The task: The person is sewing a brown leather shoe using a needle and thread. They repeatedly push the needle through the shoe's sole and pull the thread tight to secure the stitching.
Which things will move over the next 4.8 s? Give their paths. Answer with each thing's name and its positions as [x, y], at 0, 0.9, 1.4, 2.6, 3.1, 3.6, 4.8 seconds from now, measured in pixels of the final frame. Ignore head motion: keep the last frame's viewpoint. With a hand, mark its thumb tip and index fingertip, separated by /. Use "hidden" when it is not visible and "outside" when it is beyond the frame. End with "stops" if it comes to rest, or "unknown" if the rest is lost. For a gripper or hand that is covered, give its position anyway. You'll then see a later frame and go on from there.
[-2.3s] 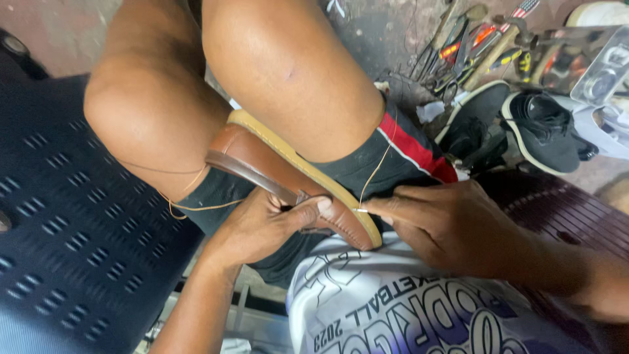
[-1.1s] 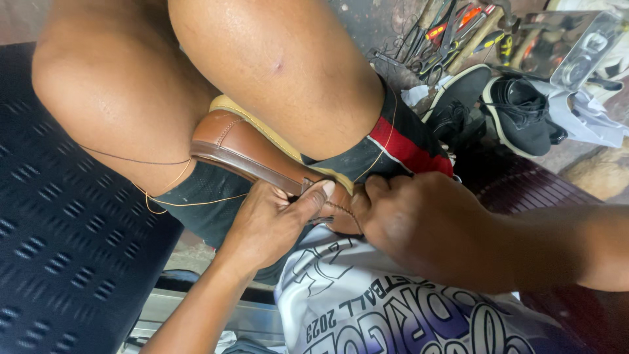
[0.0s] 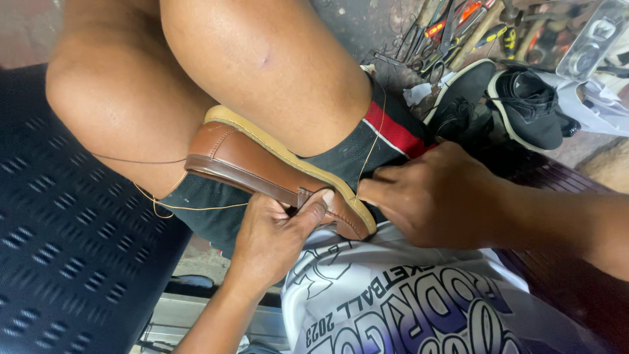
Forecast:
brown leather shoe: [280, 173] [311, 172] [308, 173] [298, 179] [300, 182] [296, 186] [288, 169]
stitching awl needle: [360, 199] [415, 183] [410, 185] [377, 202] [413, 179] [454, 154] [465, 194]
tan sewing thread: [371, 152] [233, 236] [270, 241] [386, 156] [391, 155] [397, 183] [408, 207]
left hand: [329, 200]/[333, 201] [162, 261]/[139, 250] [243, 242]/[250, 247] [343, 213]/[345, 199] [329, 212]/[326, 200] [297, 204]/[292, 200] [358, 214]/[385, 157]
right hand: [390, 205]/[374, 193] [398, 199]/[395, 181] [398, 199]/[393, 185] [397, 212]/[394, 205] [407, 205]/[409, 196] [469, 140]/[482, 146] [441, 225]/[444, 215]

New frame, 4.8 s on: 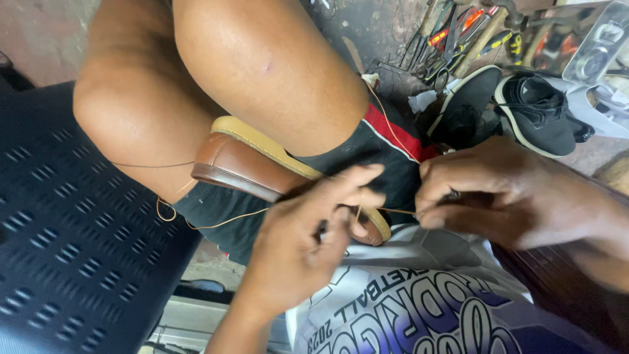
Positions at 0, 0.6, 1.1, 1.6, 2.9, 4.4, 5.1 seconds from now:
brown leather shoe: [280, 177] [284, 183] [284, 180] [295, 188] [292, 187] [295, 179] [293, 181]
stitching awl needle: [447, 198] [419, 208] [401, 214] [406, 207] [387, 206] [380, 198] [387, 186]
tan sewing thread: [393, 210] [376, 164] [359, 177] [380, 162] [376, 163] [392, 146] [379, 134]
left hand: [346, 217]/[368, 164] [383, 246]/[347, 143] [381, 235]/[354, 142] [272, 237]/[262, 236] [280, 237]/[258, 218] [300, 206]/[275, 218] [305, 220]/[310, 205]

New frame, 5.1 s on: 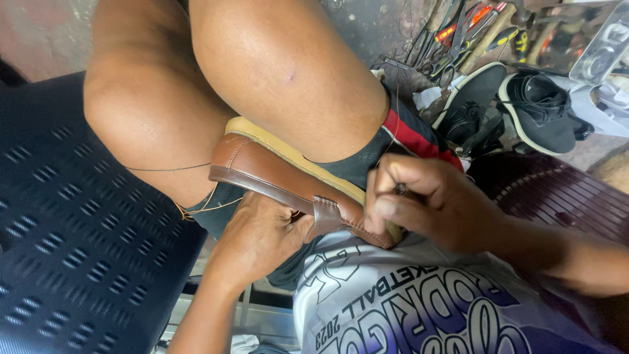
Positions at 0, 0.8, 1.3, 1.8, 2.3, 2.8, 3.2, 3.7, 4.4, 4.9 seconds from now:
stitching awl needle: [400, 190] [343, 173] [419, 157] [379, 202] [376, 196] [376, 195] [376, 195] hidden hidden [407, 187]
tan sewing thread: [393, 138] [202, 206] [387, 166] [392, 151] [392, 151] [392, 151] [392, 151] [392, 151] [290, 218] [219, 227]
left hand: [312, 222]/[317, 206] [310, 210]/[309, 205] [319, 213]/[320, 197] [331, 212]/[342, 201] [327, 210]/[337, 202] [329, 203]/[340, 199] [325, 214]/[334, 208] [332, 211]/[342, 208] [270, 227]/[275, 226] [277, 244]/[260, 211]
right hand: [377, 207]/[391, 215] [316, 183]/[338, 197] [443, 154]/[421, 149] [415, 206]/[381, 192] [421, 235]/[381, 192] [390, 219]/[387, 190] [414, 196]/[381, 189] [412, 197]/[390, 193] [381, 195]/[393, 192] [391, 201]/[390, 189]

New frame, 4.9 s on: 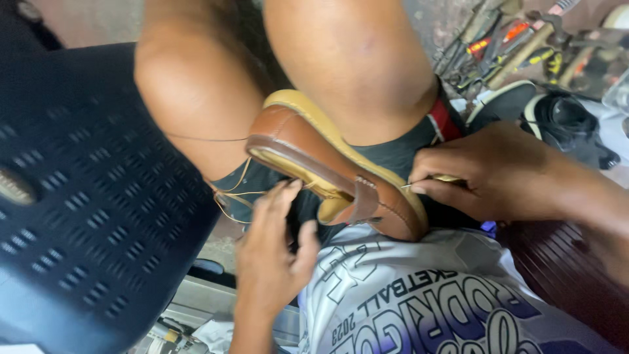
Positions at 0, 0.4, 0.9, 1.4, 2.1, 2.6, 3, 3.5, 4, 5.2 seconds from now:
brown leather shoe: [337, 167] [336, 169] [335, 165] [338, 166] [340, 165] [325, 172] [323, 171] [326, 169] [324, 170] [343, 151]
stitching awl needle: [437, 180] [439, 178] [438, 177] [435, 183] [424, 180] [406, 187] [404, 187] hidden hidden [493, 196]
tan sewing thread: [258, 193] [273, 220] [314, 219] [344, 198] [321, 205] [259, 176] [420, 146] [432, 138] [428, 173] [445, 194]
left hand: [301, 224]/[289, 188] [213, 221]/[200, 216] [295, 222]/[289, 218] [321, 181]/[323, 189] [277, 197]/[287, 208] [335, 198]/[334, 204] [334, 194]/[334, 203] [347, 203]/[335, 198] [324, 202]/[326, 190] [379, 194]/[389, 161]
right hand: [419, 192]/[418, 181] [421, 193]/[419, 178] [421, 193]/[417, 178] [426, 185]/[423, 183] [424, 184]/[424, 183] [418, 192]/[421, 187] [415, 194]/[425, 188] [426, 193]/[428, 180] [462, 181]/[497, 166] [457, 215]/[460, 207]

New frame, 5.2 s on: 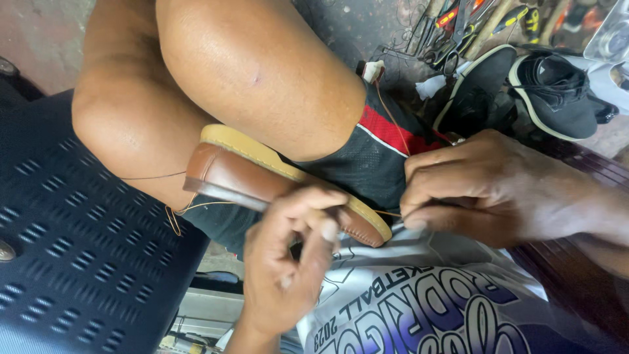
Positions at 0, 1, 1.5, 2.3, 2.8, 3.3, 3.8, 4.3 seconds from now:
stitching awl needle: [447, 202] [421, 198] [408, 197] [385, 202] [389, 197] [383, 202] [383, 204] [376, 201]
tan sewing thread: [387, 212] [359, 155] [366, 163] [201, 220] [226, 234] [380, 146] [377, 151] [387, 136]
left hand: [327, 219]/[329, 186] [375, 238]/[328, 141] [306, 235]/[312, 212] [272, 240]/[230, 273] [181, 252]/[179, 260] [304, 223]/[285, 233] [299, 219]/[270, 234] [296, 211]/[282, 225]
right hand: [414, 226]/[417, 216] [527, 44]/[513, 44] [408, 201]/[379, 178] [361, 241]/[351, 188] [358, 236]/[355, 188] [356, 242]/[345, 191] [375, 246]/[350, 168] [375, 231]/[377, 195]

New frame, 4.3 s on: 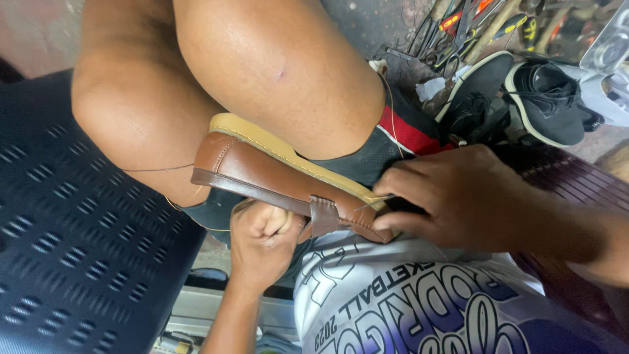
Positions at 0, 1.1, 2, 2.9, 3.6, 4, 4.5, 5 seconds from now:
brown leather shoe: [291, 179] [262, 169] [292, 189] [287, 187] [279, 179] [286, 179] [285, 178] [283, 171]
stitching awl needle: [383, 199] [347, 183] [479, 171] [363, 201] [361, 197] stops
tan sewing thread: [395, 133] [161, 204] [384, 183] [370, 166] stops
left hand: [298, 206]/[283, 219] [304, 209]/[296, 206] [323, 223]/[319, 217] [323, 216]/[323, 221] [325, 199]/[329, 203] [321, 208]/[324, 209] [327, 206]/[331, 206] [321, 206]/[320, 203]
right hand: [381, 229]/[384, 193] [317, 191]/[342, 201] [442, 158]/[426, 146] [408, 226]/[368, 195] [378, 225]/[366, 200] [401, 198]/[358, 186] [395, 206]/[368, 197] [368, 206]/[363, 197]

